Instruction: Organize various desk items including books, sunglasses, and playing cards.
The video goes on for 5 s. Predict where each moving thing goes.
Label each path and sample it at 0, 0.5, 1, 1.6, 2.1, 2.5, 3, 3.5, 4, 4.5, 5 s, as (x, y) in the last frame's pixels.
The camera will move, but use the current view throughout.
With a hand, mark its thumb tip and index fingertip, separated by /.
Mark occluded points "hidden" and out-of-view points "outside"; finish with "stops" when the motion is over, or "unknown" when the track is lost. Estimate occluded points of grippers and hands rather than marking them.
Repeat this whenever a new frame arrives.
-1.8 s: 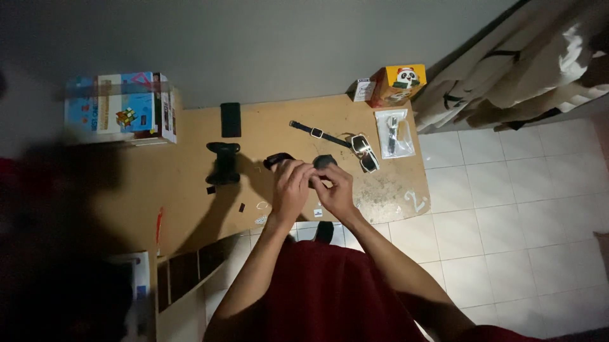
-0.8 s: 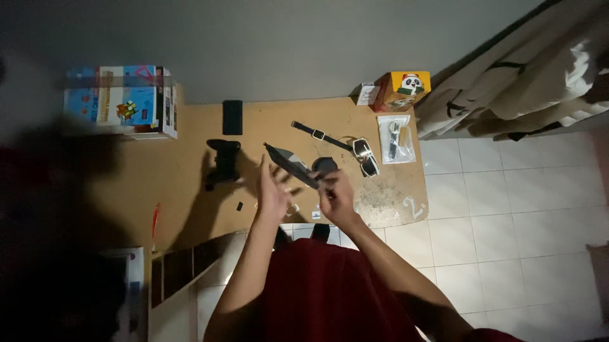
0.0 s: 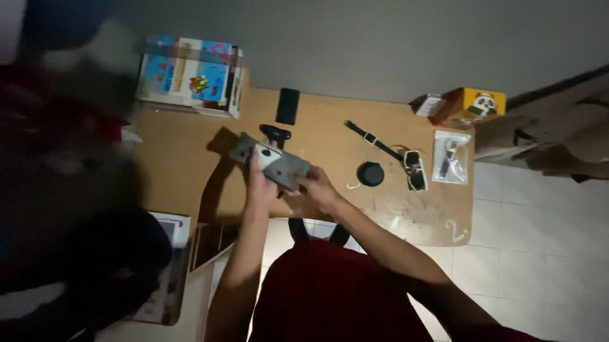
gray and white felt pouch: (271, 162) (175, 87) (168, 87) (203, 76) stops
flat black rectangular case: (287, 106) (287, 106) (287, 106) (287, 106) (283, 116) (317, 111) (383, 115) (389, 112) (398, 102) stops
round black container: (370, 174) (370, 174) (370, 174) (370, 174) (374, 179) (375, 174) (372, 175) (374, 173) (370, 178) (385, 127) (389, 112)
left hand: (253, 152)/(266, 143) (150, 98)/(156, 96) (156, 111)/(145, 95) (293, 147)/(286, 136) (295, 134)/(275, 118) (316, 132)/(311, 103) (366, 118)/(375, 115) (363, 119)/(372, 110) (350, 184)/(345, 176) (368, 132)/(361, 124) (362, 125)/(358, 119)
right hand: (293, 174)/(291, 175) (211, 99)/(211, 103) (214, 103)/(218, 97) (352, 189)/(356, 185) (369, 198)/(377, 184) (367, 197)/(377, 178) (351, 209)/(369, 186) (357, 213)/(370, 185) (373, 194)/(371, 183) (378, 145)/(393, 133) (379, 126)/(382, 121)

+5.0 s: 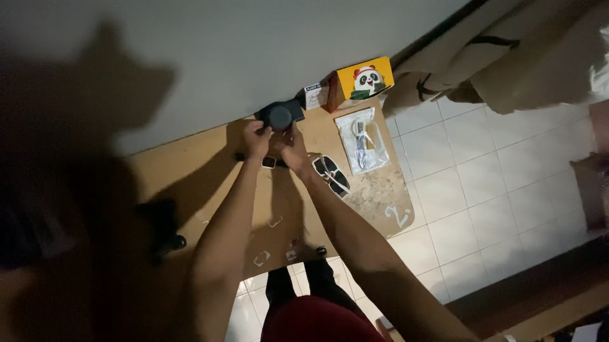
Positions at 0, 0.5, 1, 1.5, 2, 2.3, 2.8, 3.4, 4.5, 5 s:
smartwatch with black strap: (269, 162) (262, 166) (238, 166) (221, 125) stops
white-framed sunglasses: (331, 176) (331, 176) (331, 176) (331, 176) (331, 176) (331, 154) (326, 153) (282, 199) (238, 198) (216, 194)
left hand: (269, 126)/(263, 121) (250, 168)/(254, 156) (230, 169)/(225, 170) (197, 134)/(194, 129) (192, 147)/(188, 149) (229, 173)/(228, 173) (281, 187)/(282, 186) (274, 215)/(260, 181) (224, 201)/(223, 193) (204, 196)/(195, 189)
right hand: (275, 136)/(278, 125) (278, 173)/(276, 157) (272, 157)/(277, 146) (258, 111)/(260, 107) (270, 140)/(273, 144) (330, 162)/(344, 151) (338, 160)/(341, 160) (297, 178)/(291, 183) (250, 196)/(246, 189) (234, 185)/(234, 180)

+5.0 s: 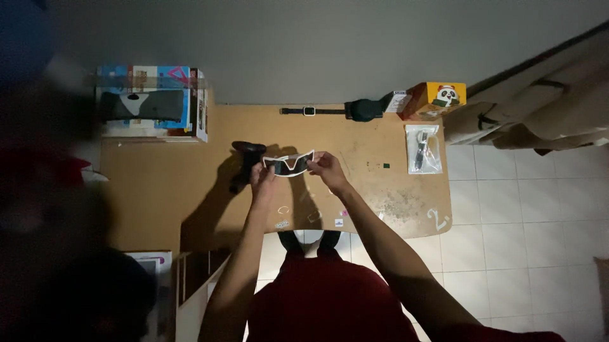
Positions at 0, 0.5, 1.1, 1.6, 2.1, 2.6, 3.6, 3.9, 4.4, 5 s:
white-framed sunglasses: (289, 165) (256, 119) (246, 93) stops
black gamepad grip: (247, 161) (247, 161) (247, 161) (242, 155) (271, 157) (312, 161) (293, 155) (249, 150) (208, 121) (209, 94)
left hand: (273, 166)/(267, 159) (242, 130)/(241, 125) (229, 136)/(226, 134) (257, 183)/(236, 173) (265, 182)/(261, 162) (300, 174)/(293, 169) (271, 171)/(266, 166) (228, 171)/(230, 169) (205, 145)/(204, 148) (199, 131)/(195, 131)
right hand: (309, 161)/(310, 158) (279, 132)/(278, 124) (274, 141)/(273, 128) (258, 163)/(249, 145) (287, 160)/(284, 165) (331, 169)/(327, 171) (306, 170)/(306, 163) (261, 171)/(269, 163) (224, 156)/(224, 141) (223, 145)/(225, 141)

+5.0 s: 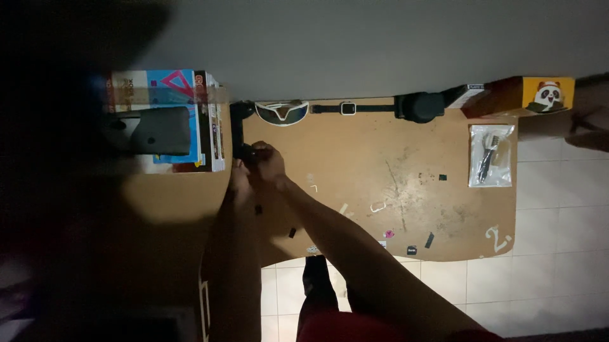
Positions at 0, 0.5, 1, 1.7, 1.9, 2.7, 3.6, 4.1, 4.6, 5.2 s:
black gamepad grip: (240, 131) (238, 116) stops
left hand: (221, 145)/(216, 141) (229, 149)/(224, 144) (276, 202)/(277, 201) (335, 136)/(330, 145) (452, 141)/(375, 122) outside outside outside outside outside/(462, 341)
right hand: (250, 156)/(252, 150) (252, 163)/(247, 158) (359, 224)/(360, 226) (436, 156)/(437, 164) (607, 158)/outside outside outside outside outside outside

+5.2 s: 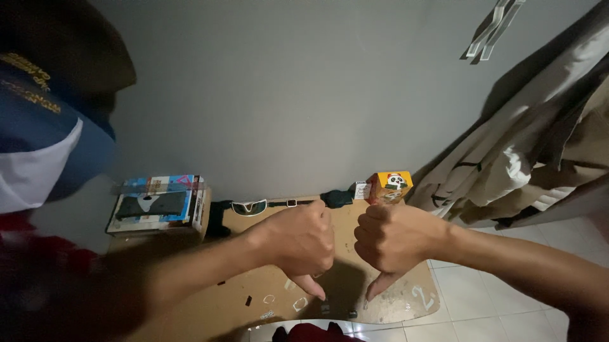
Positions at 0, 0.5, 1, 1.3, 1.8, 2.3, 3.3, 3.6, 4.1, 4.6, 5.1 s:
gray and white felt pouch: (153, 204) (153, 204) (153, 204) (153, 204) (153, 204) (153, 204) (227, 288) (221, 277) (154, 246) stops
clear plastic ruler: (160, 187) (160, 187) (160, 187) (160, 187) (160, 187) (160, 187) (205, 189) (231, 249) (248, 261) (232, 256) (210, 246)
blue book with colorful cover: (156, 196) (156, 196) (156, 196) (156, 196) (156, 196) (156, 196) (156, 196) (156, 196) (156, 196) (136, 207) (187, 250)
left hand: (314, 305)/(290, 248) (313, 298)/(293, 243) (312, 303)/(293, 244) (311, 239)/(297, 235) (296, 297)/(293, 301) (206, 227)/(209, 229) (238, 298)/(238, 292) (244, 291)/(240, 288) (162, 218)/(159, 214) (162, 226)/(160, 224) (226, 280)/(226, 269)
right hand: (370, 299)/(383, 244) (370, 299)/(384, 244) (370, 302)/(385, 246) (358, 285)/(378, 247) (342, 314)/(337, 308) (308, 294)/(307, 295) (231, 196)/(232, 207) (302, 262)/(299, 266) (312, 274)/(316, 279) (299, 270)/(303, 273) (250, 260)/(247, 254)

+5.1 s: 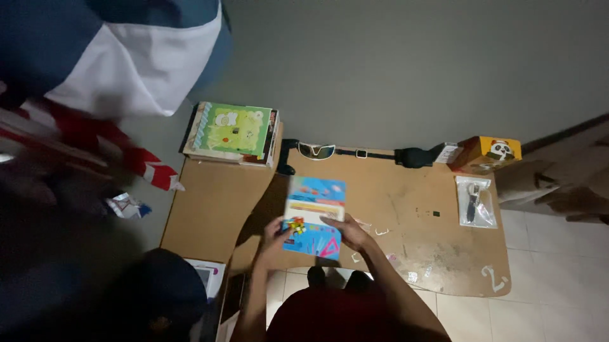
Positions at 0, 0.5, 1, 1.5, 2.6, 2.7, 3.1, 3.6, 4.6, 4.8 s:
clear plastic ruler: (327, 213) (343, 203) (343, 203) (343, 203) (343, 203) hidden hidden hidden hidden hidden
blue book with colorful cover: (314, 218) (422, 206) stops
green cartoon notebook: (231, 130) (236, 130) (296, 184) (365, 208) (373, 205) stops
brown and cream illustrated notebook: (270, 133) (270, 133) (270, 133) (270, 133) (334, 212) (324, 207) (309, 207) stops
black and pink Campus notebook: hidden hidden hidden hidden (234, 136) (234, 136) (232, 138) (245, 148) (395, 224) (395, 224)
left hand: (293, 229)/(292, 219) (246, 138)/(248, 138) (287, 209)/(279, 195) (272, 165)/(275, 175) (289, 210)/(288, 213) (269, 187)/(268, 187) (245, 155)/(250, 155) (258, 171)/(256, 167) (260, 174)/(261, 173) (242, 164)/(244, 164)
right hand: (325, 218)/(319, 210) (374, 226)/(361, 228) (373, 222)/(354, 225) (373, 219)/(366, 221) (355, 225)/(358, 208) (342, 227)/(349, 208) (339, 236)/(334, 233) (331, 222)/(322, 226) (409, 255)/(408, 243) (413, 257)/(414, 246)

